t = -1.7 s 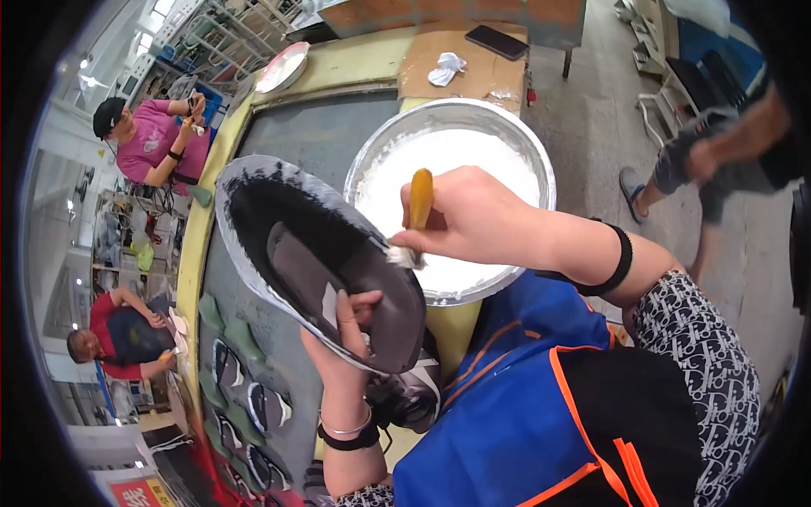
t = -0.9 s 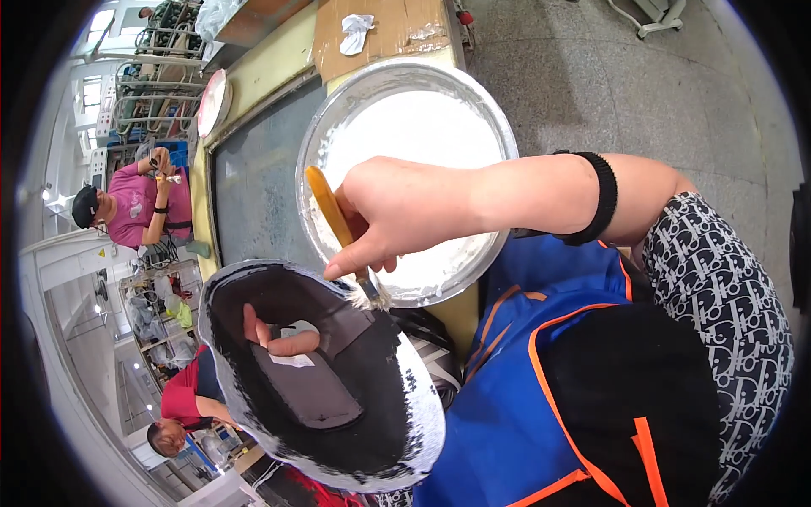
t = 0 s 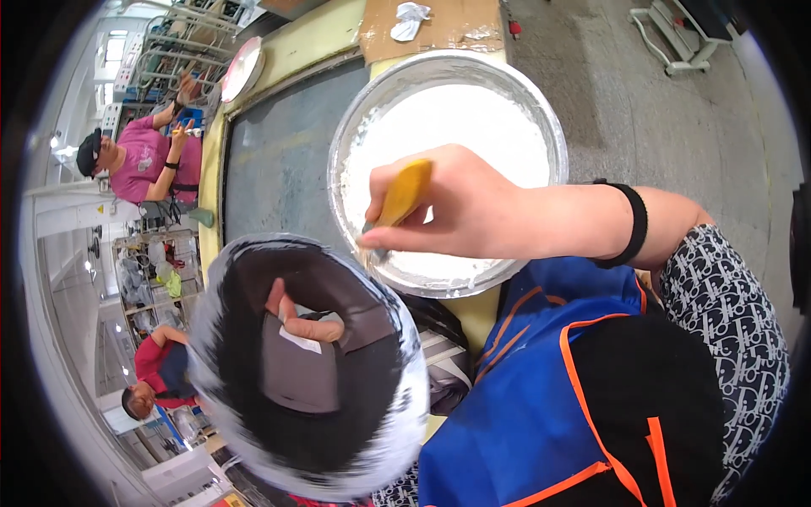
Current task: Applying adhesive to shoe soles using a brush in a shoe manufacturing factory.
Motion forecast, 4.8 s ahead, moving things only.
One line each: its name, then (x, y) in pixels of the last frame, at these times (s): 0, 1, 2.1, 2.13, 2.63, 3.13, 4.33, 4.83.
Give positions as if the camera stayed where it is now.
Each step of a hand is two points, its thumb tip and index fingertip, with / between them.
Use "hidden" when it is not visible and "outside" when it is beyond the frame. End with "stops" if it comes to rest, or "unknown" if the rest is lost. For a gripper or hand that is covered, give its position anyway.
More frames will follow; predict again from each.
yellow-handled glue brush: (394, 210) (494, 129) (472, 156) (471, 153) (475, 153) (439, 175) (446, 208) (411, 181)
gray striped shoe upper: (308, 368) (255, 346) stops
gray striped shoe upper: (441, 361) (441, 361) (338, 364) (339, 361) (313, 352) (372, 331) (363, 313) (371, 301)
left hand: (281, 310)/(263, 292) (300, 351)/(296, 335) (349, 388)/(342, 362) (348, 386)/(340, 360) (342, 372)/(326, 354) (367, 349)/(386, 349) (361, 334)/(367, 318) (391, 334)/(397, 320)
right hand: (374, 236)/(391, 217) (482, 125)/(476, 117) (460, 177)/(458, 161) (459, 175)/(456, 159) (463, 179)/(462, 157) (423, 201)/(415, 182) (430, 221)/(443, 221) (396, 198)/(410, 190)

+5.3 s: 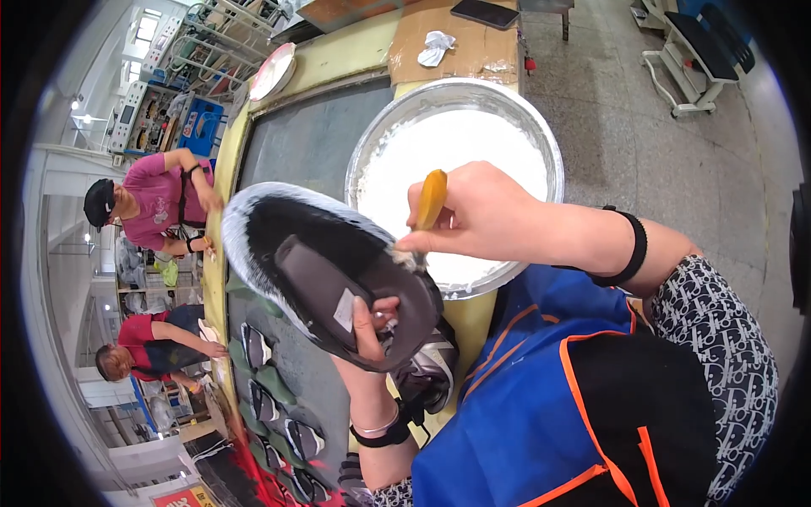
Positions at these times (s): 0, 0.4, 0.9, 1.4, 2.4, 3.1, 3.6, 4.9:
yellow-handled glue brush: (423, 221) (402, 221) (424, 248) (422, 206) (499, 141) (486, 187) (497, 166) (459, 187)
gray striped shoe upper: (333, 275) (321, 322) (353, 362) (298, 368) (289, 404) stops
gray striped shoe upper: (427, 370) (427, 370) (427, 370) (427, 370) (427, 370) (350, 381) (356, 339) (380, 319)
left hand: (356, 300)/(362, 289) (330, 294)/(323, 278) (251, 308)/(246, 291) (300, 314)/(294, 295) (347, 381)/(329, 359) (370, 410)/(316, 378) (348, 351)/(354, 333) (363, 339)/(375, 311)
right hand: (408, 248)/(436, 226) (388, 252)/(410, 226) (404, 267)/(433, 269) (405, 226)/(411, 216) (501, 129)/(487, 132) (477, 201)/(476, 190) (476, 183)/(475, 170) (454, 204)/(457, 190)

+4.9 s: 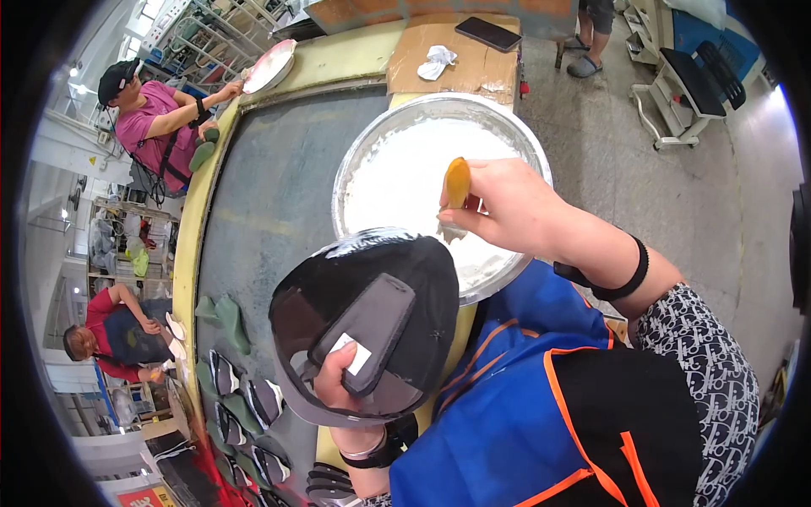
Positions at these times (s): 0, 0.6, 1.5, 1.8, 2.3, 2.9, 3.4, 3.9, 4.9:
yellow-handled glue brush: (454, 199) (459, 218) (443, 222) (424, 240) (401, 249) (422, 257) (474, 194) (483, 186) (479, 202)
gray striped shoe upper: (364, 326) (376, 309) (345, 275) (313, 278) (337, 350) (338, 344) (274, 346) (222, 320) (222, 320)
gray striped shoe upper: (393, 365) (393, 365) (393, 365) (393, 365) (393, 365) (393, 365) (393, 365) (393, 365) (344, 366)
left hand: (343, 345)/(356, 317) (351, 333)/(363, 312) (368, 308)/(374, 305) (335, 303)/(335, 291) (304, 303)/(289, 279) (275, 317)/(250, 303) (292, 356)/(282, 349) (242, 340)/(257, 324) (339, 384)/(323, 362)
right hand: (447, 215)/(451, 202) (442, 228)/(451, 230) (430, 239)/(446, 232) (410, 255)/(432, 239) (388, 272)/(417, 255) (401, 281)/(428, 285) (473, 178)/(466, 183) (478, 178)/(467, 173) (467, 213)/(470, 202)

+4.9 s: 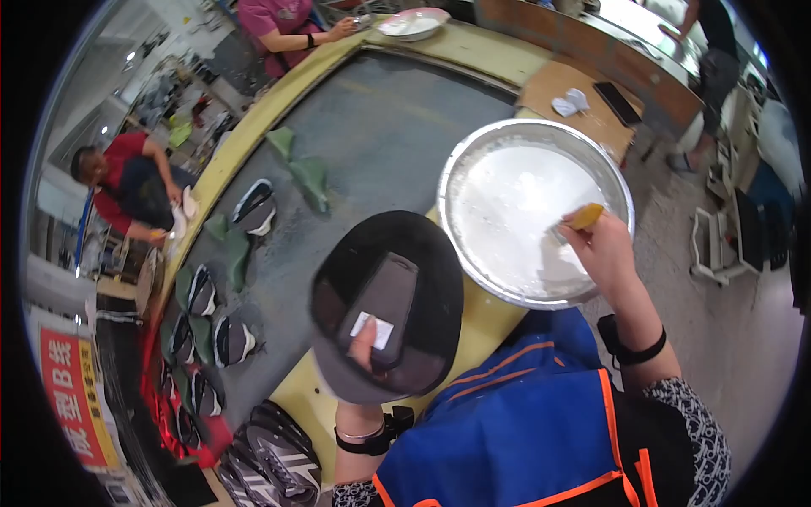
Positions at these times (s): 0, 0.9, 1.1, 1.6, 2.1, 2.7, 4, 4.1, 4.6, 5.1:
yellow-handled glue brush: (577, 222) (550, 210) (549, 216) (541, 197) (519, 227) (499, 239) (540, 249) (529, 269) (570, 226) (583, 223)
gray striped shoe upper: (387, 307) (452, 293) (428, 277) (436, 254) (414, 257) (413, 310) (409, 316) (411, 307) (296, 295) (254, 305)
left hand: (374, 322)/(364, 294) (425, 305)/(433, 287) (406, 289)/(411, 273) (440, 289)/(442, 281) (418, 268)/(426, 264) (390, 250)/(378, 225) (384, 276)/(372, 261) (394, 271)/(383, 256) (307, 308)/(302, 299) (271, 332)/(277, 329)
right hand: (565, 226)/(569, 219) (537, 218)/(543, 211) (536, 217)/(542, 220) (528, 201)/(534, 202) (507, 238)/(520, 235) (490, 249)/(507, 245) (526, 260)/(528, 258) (511, 288)/(517, 285) (562, 216)/(563, 220) (578, 211)/(581, 214)

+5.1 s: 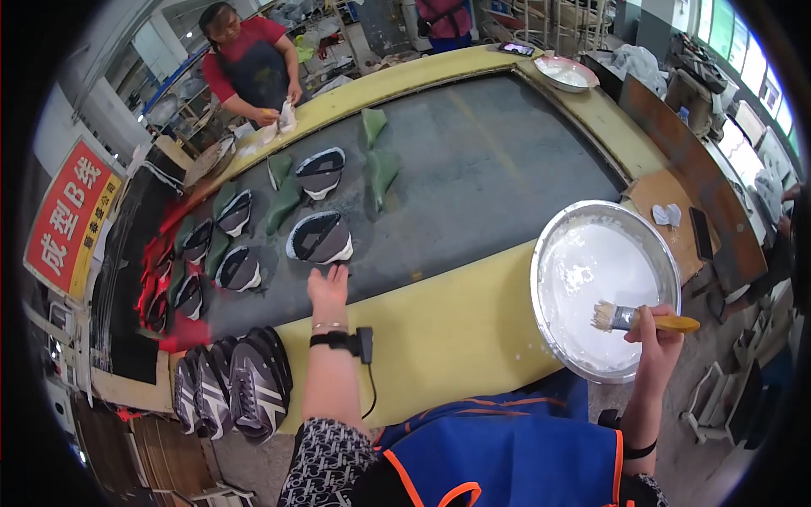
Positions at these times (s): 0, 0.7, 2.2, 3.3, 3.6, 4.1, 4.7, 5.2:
yellow-handled glue brush: (642, 321) (647, 315) (644, 314) (626, 309) (656, 299) (645, 300) (664, 294) (662, 284)
gray striped shoe upper: (260, 384) (289, 380) (446, 356) (519, 287) (579, 291) (609, 289) (576, 291) (600, 302)
left hand: (309, 272)/(315, 272) (278, 365)/(256, 350) (386, 374)/(394, 330) (428, 267)/(458, 262) (512, 277)/(529, 276) (522, 275)/(546, 275) (505, 280)/(507, 279) (523, 285)/(538, 298)
right hand: (644, 309)/(644, 313) (647, 306)/(645, 312) (640, 308)/(639, 302) (620, 308)/(627, 307) (640, 300)/(645, 297) (641, 297)/(647, 297) (652, 294)/(657, 293) (648, 288)/(657, 282)

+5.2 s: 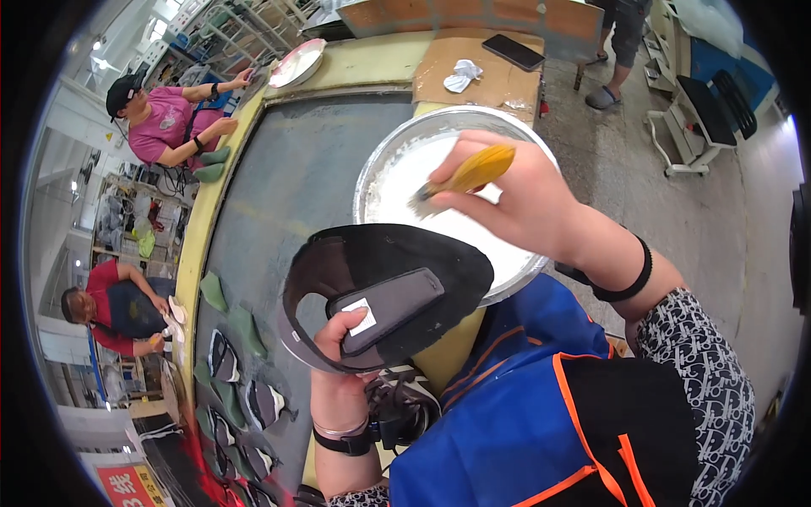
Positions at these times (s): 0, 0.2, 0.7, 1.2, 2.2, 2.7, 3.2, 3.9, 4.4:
yellow-handled glue brush: (461, 179) (431, 203) (442, 188) (466, 191) (427, 219) (425, 215) (423, 235) (512, 166) (514, 152)
gray striped shoe upper: (383, 298) (407, 304) (373, 312) (328, 279) (306, 250) (326, 327) (300, 284) (285, 329) (222, 281)
left hand: (354, 312)/(380, 304) (373, 316)/(392, 289) (341, 329)/(346, 305) (338, 319)/(344, 308) (314, 277)/(315, 255) (312, 270)/(305, 243) (310, 240)/(299, 218) (298, 348)/(293, 335) (231, 312)/(245, 298)
right hand: (448, 202)/(453, 185) (426, 217)/(431, 203) (435, 197)/(445, 189) (440, 206)/(451, 208) (411, 248)/(437, 224) (407, 233)/(432, 234) (407, 238)/(426, 261) (510, 158)/(500, 156) (512, 144)/(505, 142)

